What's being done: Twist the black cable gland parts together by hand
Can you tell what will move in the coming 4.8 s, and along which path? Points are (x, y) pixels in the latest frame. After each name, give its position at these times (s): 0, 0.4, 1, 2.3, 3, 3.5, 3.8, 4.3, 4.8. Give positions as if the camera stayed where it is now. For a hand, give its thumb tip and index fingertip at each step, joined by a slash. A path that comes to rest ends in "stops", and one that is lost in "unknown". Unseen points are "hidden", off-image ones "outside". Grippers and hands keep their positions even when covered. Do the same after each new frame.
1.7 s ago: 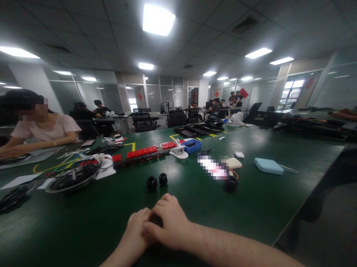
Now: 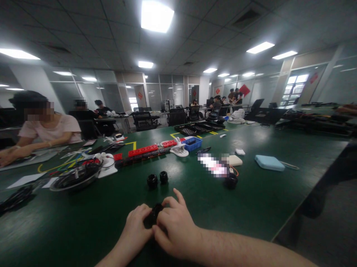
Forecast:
black cable gland: (154, 215) (154, 215) (155, 215) (156, 218) (156, 218) (152, 222) (151, 222) (154, 220) (153, 228)
left hand: (153, 224)/(154, 223) (159, 223)/(154, 223) (160, 224)/(154, 223) (158, 226)/(157, 225) (157, 225)/(156, 225) (158, 227)/(155, 223) (157, 227)/(155, 224) (155, 224)/(155, 221) (153, 221)/(156, 222)
right hand: (157, 230)/(160, 230) (158, 215)/(166, 214) (156, 216)/(166, 210) (152, 223)/(159, 213) (149, 224)/(157, 214) (153, 215)/(155, 216) (153, 216)/(154, 214) (149, 222)/(153, 220) (148, 234)/(145, 226)

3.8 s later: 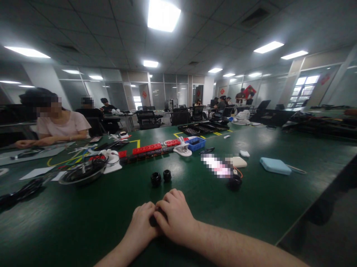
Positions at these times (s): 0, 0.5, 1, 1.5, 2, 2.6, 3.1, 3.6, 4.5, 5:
black cable gland: (155, 219) (157, 217) (157, 225) (155, 214) (156, 213) (157, 212) (157, 213) (159, 213) (161, 215) (161, 215)
left hand: (160, 224)/(158, 220) (158, 221)/(159, 218) (156, 218)/(159, 219) (155, 214)/(158, 221) (158, 219)/(157, 220) (159, 220)/(156, 220) (163, 220)/(157, 220) (161, 221)/(157, 222) (163, 226)/(160, 224) (162, 226)/(159, 222)
right hand: (157, 213)/(158, 211) (153, 219)/(157, 216) (152, 230)/(149, 222) (154, 237)/(156, 236) (155, 241)/(162, 237) (163, 219)/(170, 223) (161, 214)/(171, 214) (155, 220)/(169, 211) (153, 227)/(161, 209) (156, 227)/(163, 212)

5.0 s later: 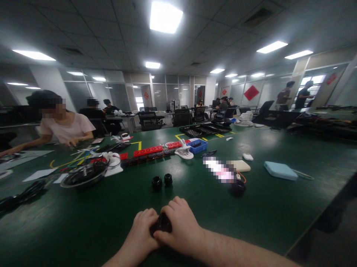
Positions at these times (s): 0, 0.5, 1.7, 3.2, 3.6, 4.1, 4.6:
left hand: (162, 235)/(159, 231) (163, 235)/(159, 233) (163, 235)/(161, 232) (159, 228)/(156, 228) (163, 227)/(156, 228) (166, 228)/(157, 226) (163, 230)/(158, 229)
right hand: (156, 237)/(163, 220) (156, 238)/(163, 220) (156, 236)/(161, 221) (162, 230)/(170, 232) (164, 222)/(171, 225) (161, 222)/(173, 220) (155, 230)/(171, 218)

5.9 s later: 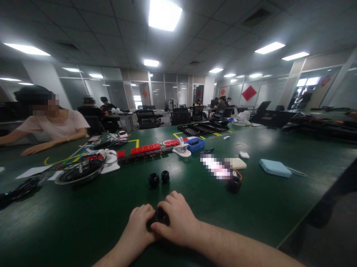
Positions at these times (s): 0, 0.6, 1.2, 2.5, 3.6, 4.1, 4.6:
left hand: (161, 228)/(156, 226) (162, 227)/(157, 226) (159, 228)/(157, 224) (153, 221)/(154, 223) (161, 223)/(154, 222) (160, 224)/(155, 225) (161, 228)/(157, 227)
right hand: (152, 228)/(158, 212) (154, 228)/(159, 213) (145, 241)/(155, 220) (146, 255)/(159, 236) (157, 217)/(168, 213) (149, 231)/(166, 213) (147, 234)/(164, 216)

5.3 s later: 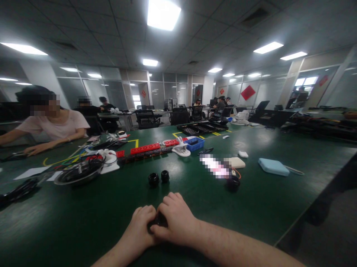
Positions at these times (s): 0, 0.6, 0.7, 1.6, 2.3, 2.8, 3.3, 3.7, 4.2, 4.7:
black cable gland: (158, 221) (158, 221) (158, 221) (158, 221) (155, 224) (154, 227) (152, 232) (152, 237) (154, 216) (154, 215)
left hand: (163, 232)/(159, 226) (164, 233)/(159, 226) (163, 233)/(159, 226) (162, 232)/(156, 227) (162, 233)/(154, 227) (156, 229)/(154, 225) unknown
right hand: (153, 231)/(162, 218) (153, 230)/(162, 218) (153, 230)/(162, 219) (152, 232)/(158, 219) (154, 227)/(156, 223) (147, 240)/(151, 229) (145, 241)/(152, 229) (145, 247)/(151, 234) (158, 233)/(161, 229) (162, 221)/(165, 214)

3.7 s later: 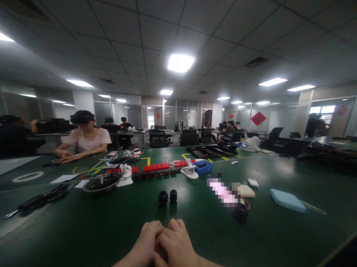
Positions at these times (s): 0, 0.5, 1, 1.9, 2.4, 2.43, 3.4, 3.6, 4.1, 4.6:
black cable gland: (160, 251) (163, 230) (164, 229) (165, 230) (165, 231) (165, 231) (166, 232) (165, 233) (162, 239) (161, 245)
right hand: (154, 259)/(160, 247) (166, 247)/(169, 244) (171, 235)/(173, 229) (163, 233)/(167, 226) (163, 233)/(167, 225) (163, 233)/(167, 225) (165, 233)/(164, 223) (164, 235)/(162, 222) (156, 251)/(160, 236) (158, 257)/(160, 247)

